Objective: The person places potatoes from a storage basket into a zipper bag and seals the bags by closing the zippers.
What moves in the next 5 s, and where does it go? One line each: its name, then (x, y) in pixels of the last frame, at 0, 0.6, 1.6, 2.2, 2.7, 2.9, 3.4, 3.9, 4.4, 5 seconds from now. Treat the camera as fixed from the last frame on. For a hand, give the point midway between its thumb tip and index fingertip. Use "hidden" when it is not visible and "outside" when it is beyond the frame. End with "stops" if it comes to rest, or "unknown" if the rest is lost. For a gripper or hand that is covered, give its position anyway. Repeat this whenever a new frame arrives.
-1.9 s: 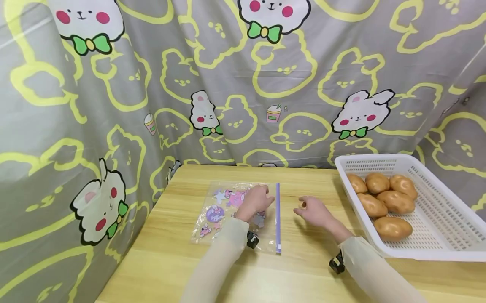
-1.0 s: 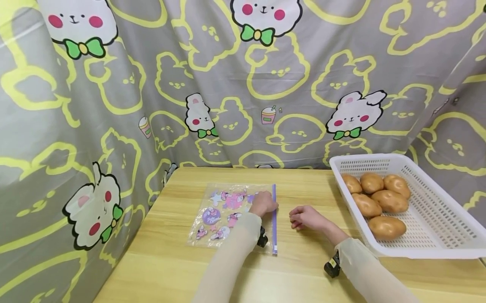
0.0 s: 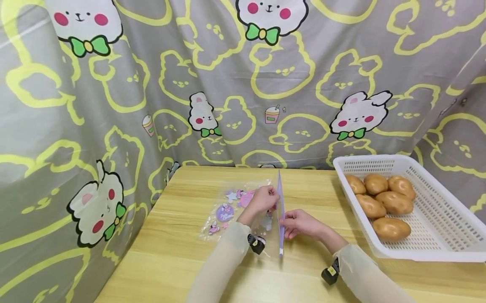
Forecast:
clear zipper bag with purple zip and cartoon print: (245, 214) (252, 217) (264, 210) (271, 209) (273, 205) (272, 204) (269, 201) (272, 203) (270, 204) (277, 208)
left hand: (278, 199) (280, 199) (270, 191) (280, 193) (270, 190) (267, 189) (260, 181) (258, 182) (256, 184) (272, 183)
right hand: (280, 227) (286, 222) (300, 209) (303, 198) (307, 194) (308, 193) (312, 192) (312, 195) (313, 195) (311, 199)

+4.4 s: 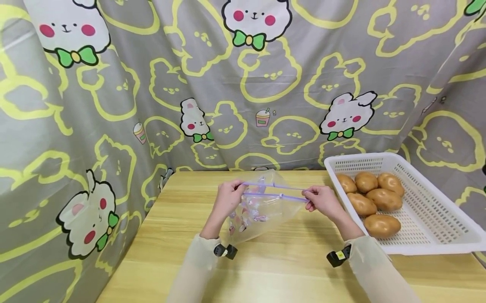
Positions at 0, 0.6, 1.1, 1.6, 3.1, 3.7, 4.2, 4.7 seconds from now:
clear zipper bag with purple zip and cartoon print: (262, 205) (269, 209) (268, 215) (263, 215) (259, 216) stops
left hand: (247, 187) (264, 185) (269, 187) stops
right hand: (304, 195) (302, 200) (337, 182) (354, 177) (342, 183) (343, 186) (343, 184) (347, 179)

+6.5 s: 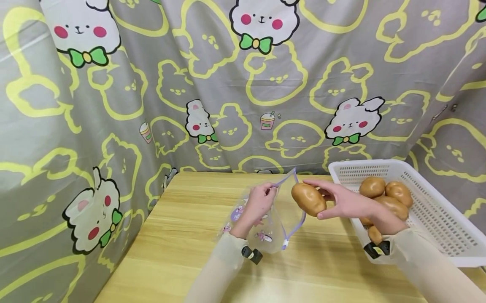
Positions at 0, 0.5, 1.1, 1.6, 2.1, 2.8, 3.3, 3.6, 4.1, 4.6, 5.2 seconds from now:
clear zipper bag with purple zip and cartoon print: (266, 215) (268, 215) (271, 213) (276, 210) (277, 208) (276, 207) (273, 212) (270, 214) (269, 215) stops
brown potato: (308, 199) (302, 204) (298, 207) (295, 209) (289, 208) (285, 208) (276, 213) (276, 216) (275, 217) stops
left hand: (279, 189) (279, 187) (284, 187) (288, 183) (287, 182) (283, 180) (278, 187) (277, 189) stops
right hand: (312, 199) (304, 205) (300, 208) (295, 209) (293, 208) (296, 202) (336, 189) (356, 193) (363, 205) (365, 208) (363, 211)

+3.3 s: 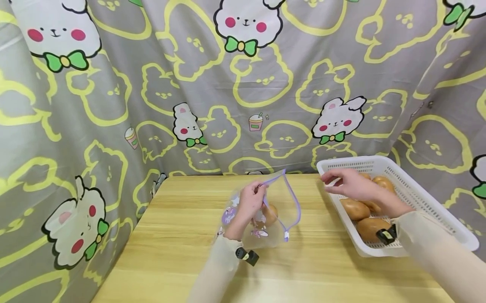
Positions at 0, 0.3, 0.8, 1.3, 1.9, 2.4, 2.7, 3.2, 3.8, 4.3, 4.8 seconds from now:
brown potato: (355, 209) (355, 209) (355, 209) (355, 209) (353, 210) (354, 208) (354, 204) (354, 195) (345, 192) (326, 199) (305, 204)
right hand: (324, 187) (344, 190) (350, 201) (352, 204) (351, 207) (352, 207) (354, 203) (353, 194) (344, 190) (325, 196) (306, 200)

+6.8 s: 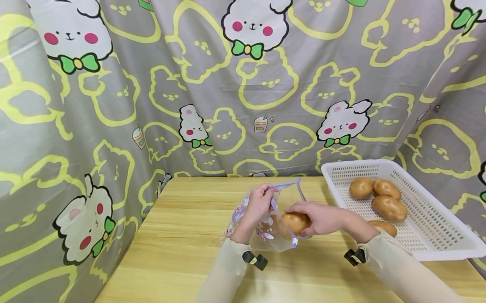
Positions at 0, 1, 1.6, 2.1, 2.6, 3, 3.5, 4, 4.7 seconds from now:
brown potato: (295, 223) (287, 223) (273, 221) (271, 220) stops
right hand: (294, 225) (289, 223) (290, 215) (328, 203) (367, 216) (376, 226) (378, 230) stops

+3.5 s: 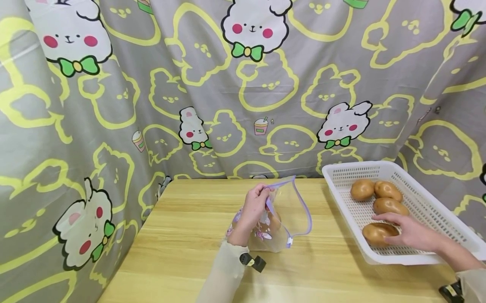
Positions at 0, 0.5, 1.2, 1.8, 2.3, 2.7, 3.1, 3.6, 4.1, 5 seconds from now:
brown potato: (380, 234) (379, 235) (380, 236) (385, 232) (393, 221) (382, 211) (358, 204) (327, 202) (306, 205) (290, 215)
right hand: (380, 232) (378, 233) (377, 235) (383, 233) (388, 219) (377, 209) (353, 204) (323, 200) (302, 201) (289, 213)

